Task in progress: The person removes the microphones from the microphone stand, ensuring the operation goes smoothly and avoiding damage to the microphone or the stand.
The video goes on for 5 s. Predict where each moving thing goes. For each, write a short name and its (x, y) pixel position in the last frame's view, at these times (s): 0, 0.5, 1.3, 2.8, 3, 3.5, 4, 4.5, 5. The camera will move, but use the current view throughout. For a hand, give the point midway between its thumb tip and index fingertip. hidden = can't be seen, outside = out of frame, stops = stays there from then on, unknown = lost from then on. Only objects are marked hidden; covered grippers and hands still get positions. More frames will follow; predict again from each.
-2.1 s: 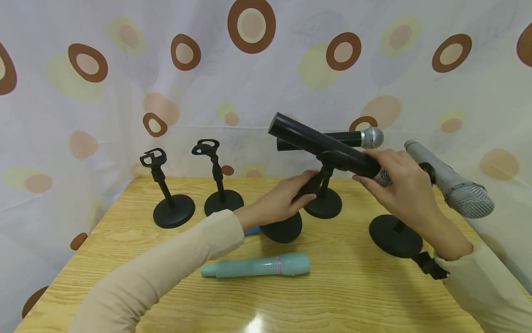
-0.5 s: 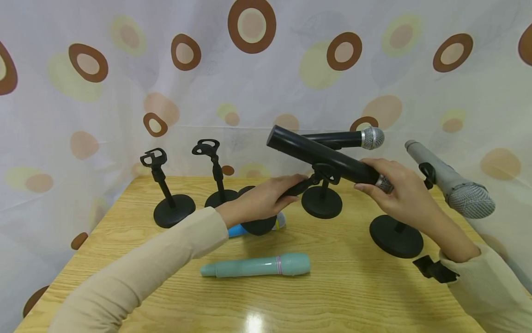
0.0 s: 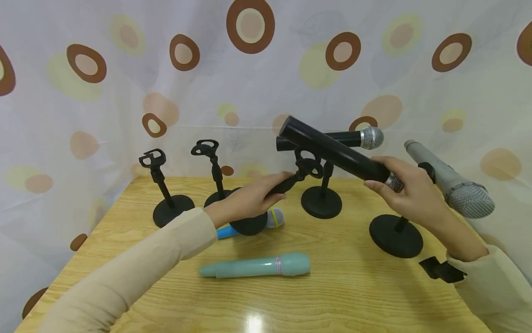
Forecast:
black microphone with silver head: (341, 155) (350, 157) (329, 202) (313, 242) stops
black round-base microphone stand: (275, 191) (256, 188) (205, 195) (178, 216) stops
left hand: (297, 185) (276, 178) (224, 183) (194, 205) (194, 205) (190, 207) (188, 204) (181, 203) (160, 196)
right hand: (368, 172) (374, 177) (354, 209) (337, 239) (336, 239) (336, 239) (336, 238) (337, 237) (337, 230)

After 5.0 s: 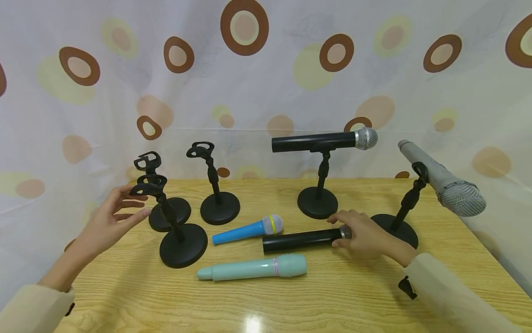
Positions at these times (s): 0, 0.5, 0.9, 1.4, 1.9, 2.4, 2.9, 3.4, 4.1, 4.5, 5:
left hand: (155, 199) (144, 182) (158, 173) (216, 184) (265, 193) (297, 191) (316, 179) (321, 171) (329, 169) stops
right hand: (333, 230) (336, 215) (343, 199) (349, 184) (354, 170) (352, 152) (348, 143) stops

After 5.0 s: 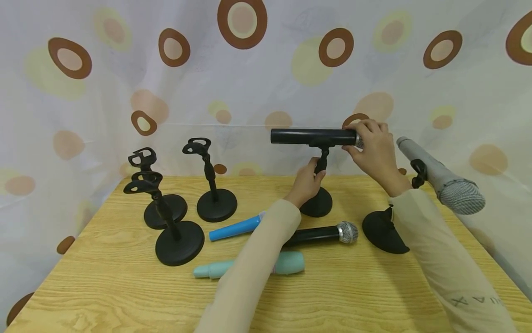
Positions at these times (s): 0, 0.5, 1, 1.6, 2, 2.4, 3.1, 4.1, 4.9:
black microphone with silver head: (323, 137) (326, 129) (330, 125) (335, 124) (335, 126) (335, 127) (327, 132) (325, 142) (334, 134)
black round-base microphone stand: (319, 175) (316, 170) (311, 166) (307, 165) (305, 166) (301, 168) (298, 173) (288, 174) (277, 172)
left hand: (328, 164) (327, 159) (327, 156) (326, 158) (323, 161) (322, 163) (317, 168) (308, 173) (295, 170)
right hand: (349, 139) (353, 135) (357, 136) (361, 140) (360, 144) (360, 146) (354, 149) (352, 158) (357, 157)

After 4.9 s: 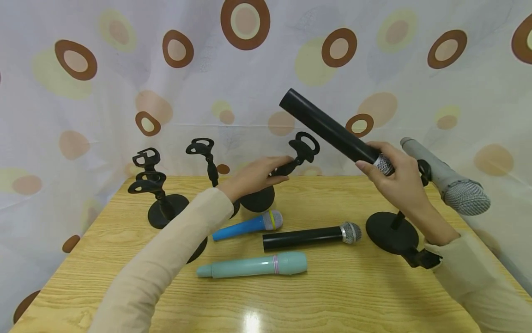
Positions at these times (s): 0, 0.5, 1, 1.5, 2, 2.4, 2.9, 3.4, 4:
black microphone with silver head: (338, 134) (343, 146) (332, 177) (328, 199) (325, 210) (326, 214) stops
black round-base microphone stand: (279, 172) (268, 165) (264, 164) (261, 166) (262, 169) (264, 171) stops
left hand: (298, 170) (284, 160) (278, 155) (275, 158) (275, 160) (277, 162) stops
right hand: (360, 157) (366, 166) (356, 185) (351, 201) (350, 208) stops

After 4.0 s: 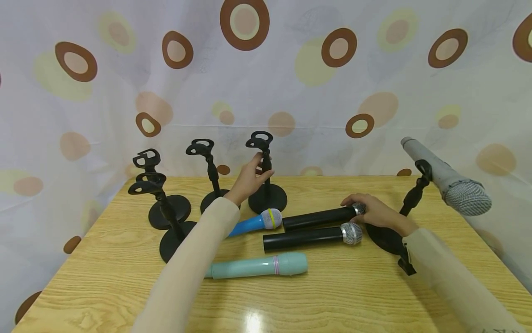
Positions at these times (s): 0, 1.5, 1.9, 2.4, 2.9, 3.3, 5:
left hand: (279, 164) (284, 176) (308, 186) (348, 193) (396, 193) (434, 190) (461, 197)
right hand: (348, 210) (350, 188) (355, 183) (386, 164) (451, 135) (463, 149) unknown

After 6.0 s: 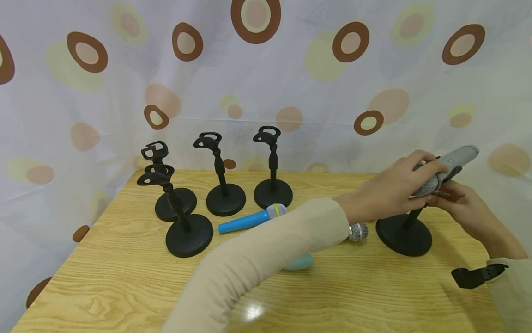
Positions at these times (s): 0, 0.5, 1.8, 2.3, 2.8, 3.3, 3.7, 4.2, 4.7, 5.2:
silver-gray microphone: (445, 167) (444, 162) (434, 155) (433, 156) (431, 156) (426, 157) (422, 157) (418, 156) (416, 154) (388, 133)
black round-base microphone stand: (415, 212) (417, 204) (407, 202) (410, 203) (410, 204) (410, 205) (410, 205) (413, 205) (415, 203) (423, 201)
left hand: (440, 185) (424, 170) (396, 160) (393, 160) (391, 158) (387, 158) (383, 155) (380, 153) (378, 150) (353, 135)
right hand: (426, 186) (420, 184) (405, 186) (405, 187) (405, 187) (405, 191) (404, 190) (404, 191) (405, 189) (419, 183)

